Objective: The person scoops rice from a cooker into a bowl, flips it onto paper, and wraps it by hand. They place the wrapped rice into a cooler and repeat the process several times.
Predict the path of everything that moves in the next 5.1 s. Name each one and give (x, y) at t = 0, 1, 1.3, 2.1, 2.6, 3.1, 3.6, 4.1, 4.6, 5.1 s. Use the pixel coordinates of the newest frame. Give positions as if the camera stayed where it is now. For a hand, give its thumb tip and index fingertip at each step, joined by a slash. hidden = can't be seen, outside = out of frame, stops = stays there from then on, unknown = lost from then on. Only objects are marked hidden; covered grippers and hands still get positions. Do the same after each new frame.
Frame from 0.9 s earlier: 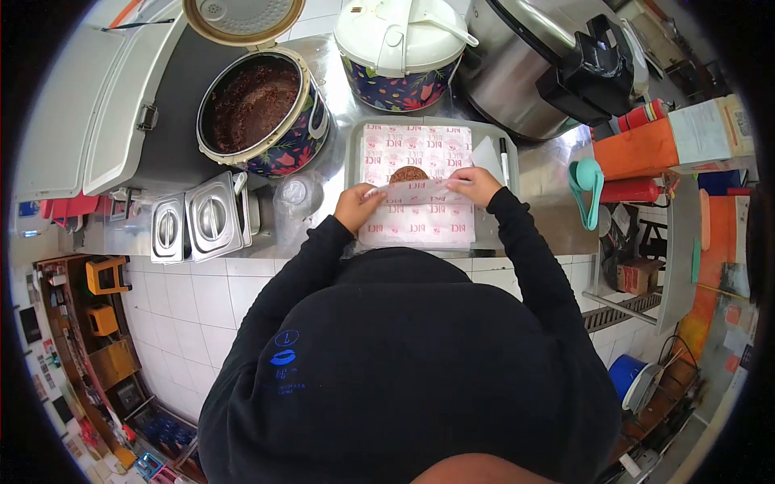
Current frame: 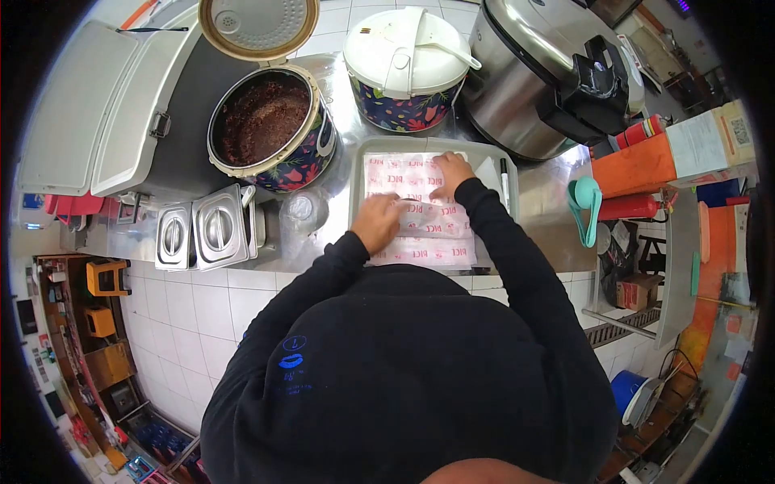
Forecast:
brown rice portion in printed paper wrapper: (413, 203) (410, 217) (411, 219) (411, 216) (404, 201) (159, 254) (87, 127) (78, 157) (88, 165) (88, 166)
rice ball wrapped in red-printed paper: hidden hidden hidden hidden hidden (178, 80) (178, 80) (178, 80) (204, 76) (197, 74)
left hand: (394, 222)/(406, 204) (381, 226)/(386, 223) (386, 234)/(392, 226) (389, 220)/(387, 214) (391, 215)/(398, 195) (170, 249)/(115, 226) (91, 187)/(80, 169) (78, 162)/(76, 155) (87, 169)/(89, 156) (89, 171)/(88, 158)
right hand: (433, 191)/(436, 164) (441, 231)/(439, 228) (435, 233)/(432, 228) (429, 218)/(438, 220) (426, 195)/(422, 189) (157, 275)/(151, 241) (80, 145)/(90, 120) (86, 121)/(92, 107) (214, 81)/(208, 71) (201, 85)/(218, 71)

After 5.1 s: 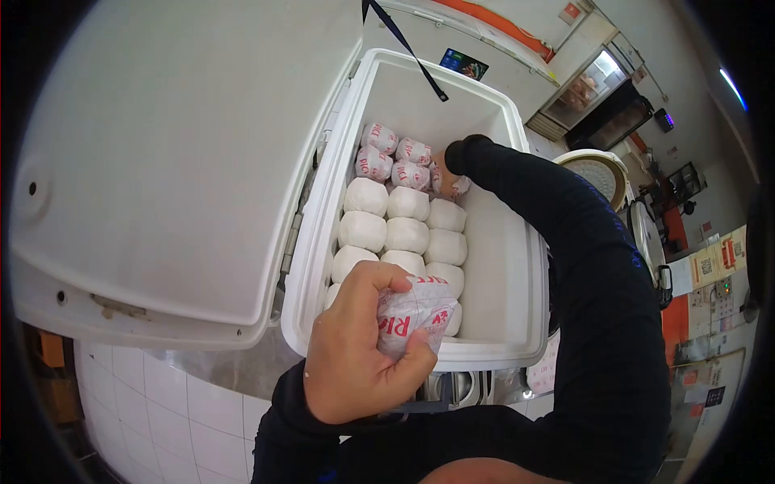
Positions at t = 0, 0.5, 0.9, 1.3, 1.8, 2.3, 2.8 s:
rice ball wrapped in red-printed paper: (449, 181) (393, 154) stops
right hand: (440, 197)/(439, 180) (403, 149)/(411, 141) (425, 194)/(430, 192) (419, 194)/(424, 192) (417, 200)/(422, 192) (422, 199)/(426, 189) (429, 200)/(429, 185)

